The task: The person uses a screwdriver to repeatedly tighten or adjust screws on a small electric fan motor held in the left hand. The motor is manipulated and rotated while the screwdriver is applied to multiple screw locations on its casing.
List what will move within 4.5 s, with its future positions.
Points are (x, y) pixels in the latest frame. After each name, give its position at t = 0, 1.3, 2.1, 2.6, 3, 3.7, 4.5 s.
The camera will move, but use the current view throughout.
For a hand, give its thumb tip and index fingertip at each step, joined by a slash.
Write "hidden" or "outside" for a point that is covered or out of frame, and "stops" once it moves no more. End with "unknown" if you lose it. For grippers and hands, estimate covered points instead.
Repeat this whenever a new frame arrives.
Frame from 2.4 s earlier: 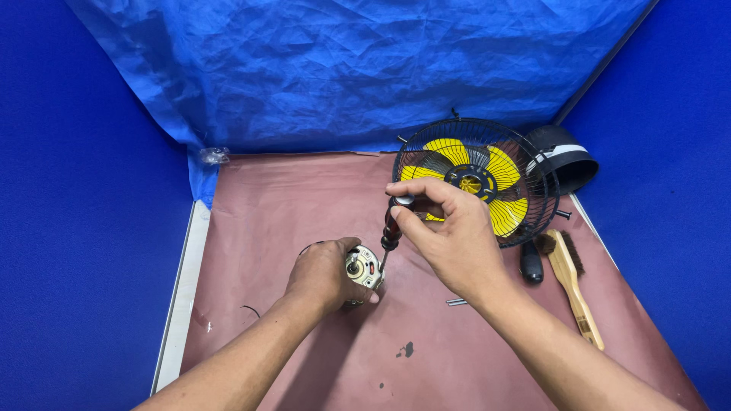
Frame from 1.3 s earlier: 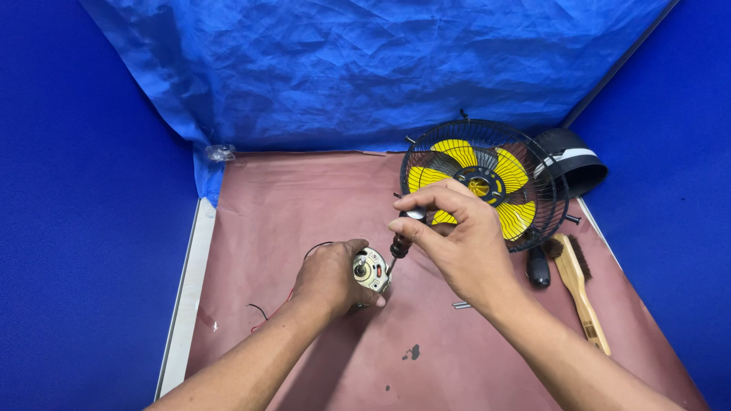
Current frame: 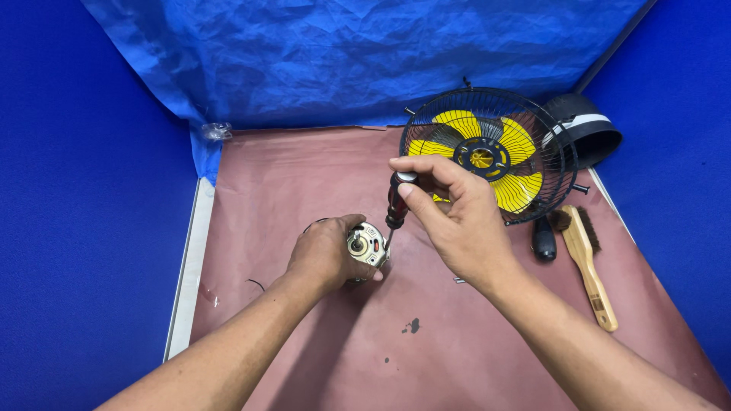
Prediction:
dark red-handled screwdriver: (396, 210) (388, 209) (378, 211) (386, 210) (386, 218) (380, 221) (393, 214)
left hand: (375, 284)/(358, 217) (371, 284)/(351, 214) (369, 278)/(354, 216) (358, 277)/(350, 221) (363, 288)/(357, 226) stops
right hand: (402, 189)/(392, 165) (388, 189)/(388, 165) (379, 192)/(369, 167) (384, 192)/(385, 170) (385, 204)/(381, 174) (370, 212)/(373, 189) (397, 200)/(394, 166)

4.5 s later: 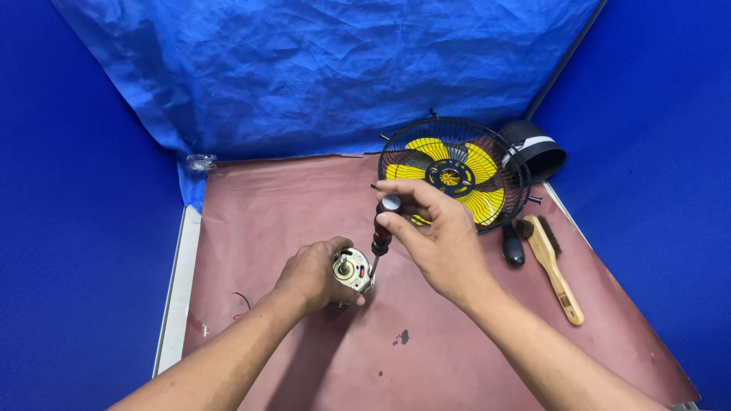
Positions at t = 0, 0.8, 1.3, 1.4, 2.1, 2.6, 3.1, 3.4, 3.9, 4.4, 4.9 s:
dark red-handled screwdriver: (383, 234) (386, 248) (413, 220) (410, 223) (399, 237) (395, 235) (386, 239) (399, 234) (396, 238) (392, 243) (386, 239)
right hand: (385, 221)/(381, 191) (389, 237)/(387, 209) (429, 199)/(439, 178) (420, 204)/(429, 182) (404, 218)/(412, 196) (397, 218)/(404, 196) (382, 225)/(393, 201) (405, 217)/(409, 194) (406, 228)/(399, 203) (387, 235)/(404, 208) (380, 229)/(397, 203)

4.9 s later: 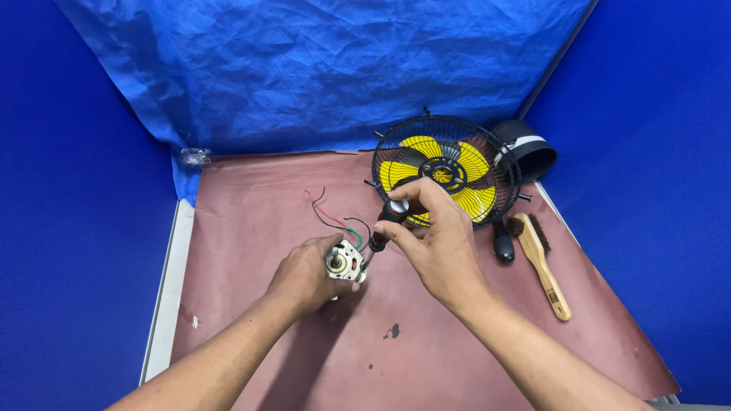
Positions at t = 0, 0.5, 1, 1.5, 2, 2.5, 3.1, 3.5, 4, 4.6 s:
left hand: (353, 290)/(340, 233) (354, 293)/(340, 234) (354, 302)/(339, 239) (353, 302)/(345, 245) (353, 301)/(348, 246) (355, 302)/(346, 247) (356, 300)/(350, 248) (355, 300)/(343, 242) stops
right hand: (376, 224)/(393, 198) (369, 223)/(381, 201) (368, 225)/(380, 204) (368, 230)/(374, 207) (372, 222)/(373, 198) (367, 226)/(369, 201) (367, 231)/(371, 206) (365, 229)/(366, 208) (368, 225)/(369, 205) (370, 225)/(370, 204)

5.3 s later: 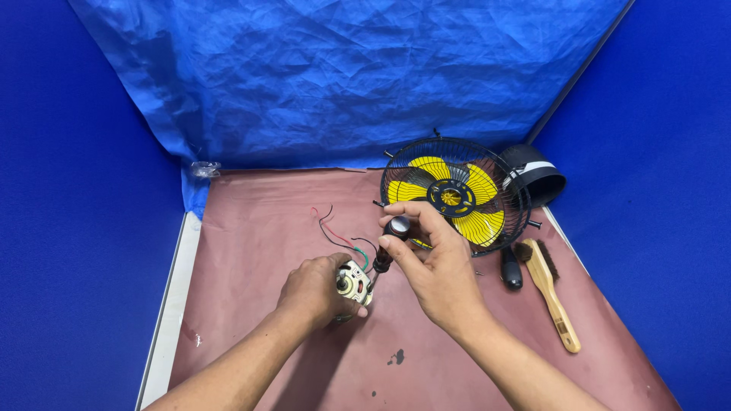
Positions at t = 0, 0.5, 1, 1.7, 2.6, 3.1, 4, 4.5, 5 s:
right hand: (385, 241)/(388, 216) (383, 240)/(384, 219) (377, 240)/(380, 220) (381, 240)/(381, 222) (376, 243)/(383, 227) (379, 238)/(383, 220) (373, 246)/(377, 220) stops

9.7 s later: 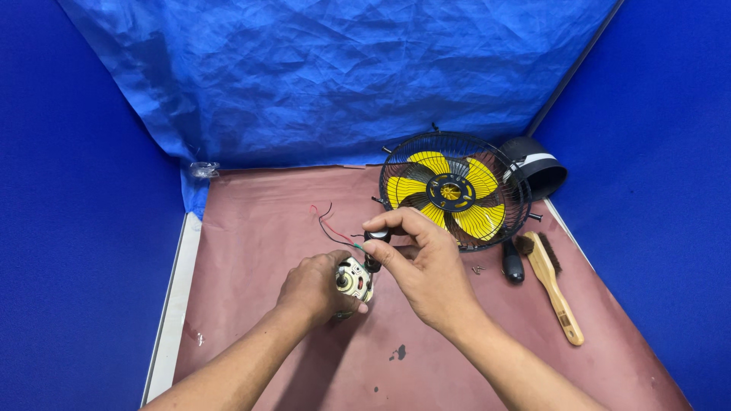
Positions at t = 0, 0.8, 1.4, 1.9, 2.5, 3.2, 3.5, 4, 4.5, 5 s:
dark red-handled screwdriver: (372, 259) (383, 252) (389, 250) (408, 230) (398, 243) (382, 251) (378, 253) (383, 257) (387, 257) (380, 253)
left hand: (361, 315)/(348, 259) (360, 313)/(351, 259) (361, 314)/(346, 255) (359, 310)/(345, 236) (361, 309)/(344, 251) (355, 311)/(353, 254) (357, 312)/(354, 255) (352, 315)/(361, 257) (349, 319)/(343, 253) (348, 315)/(346, 253)
right hand: (370, 248)/(369, 231) (389, 238)/(382, 213) (393, 241)/(395, 207) (423, 218)/(431, 189) (409, 233)/(416, 205) (377, 242)/(381, 208) (370, 250)/(375, 215) (390, 253)/(379, 217) (395, 247)/(393, 218) (386, 243)/(381, 214)

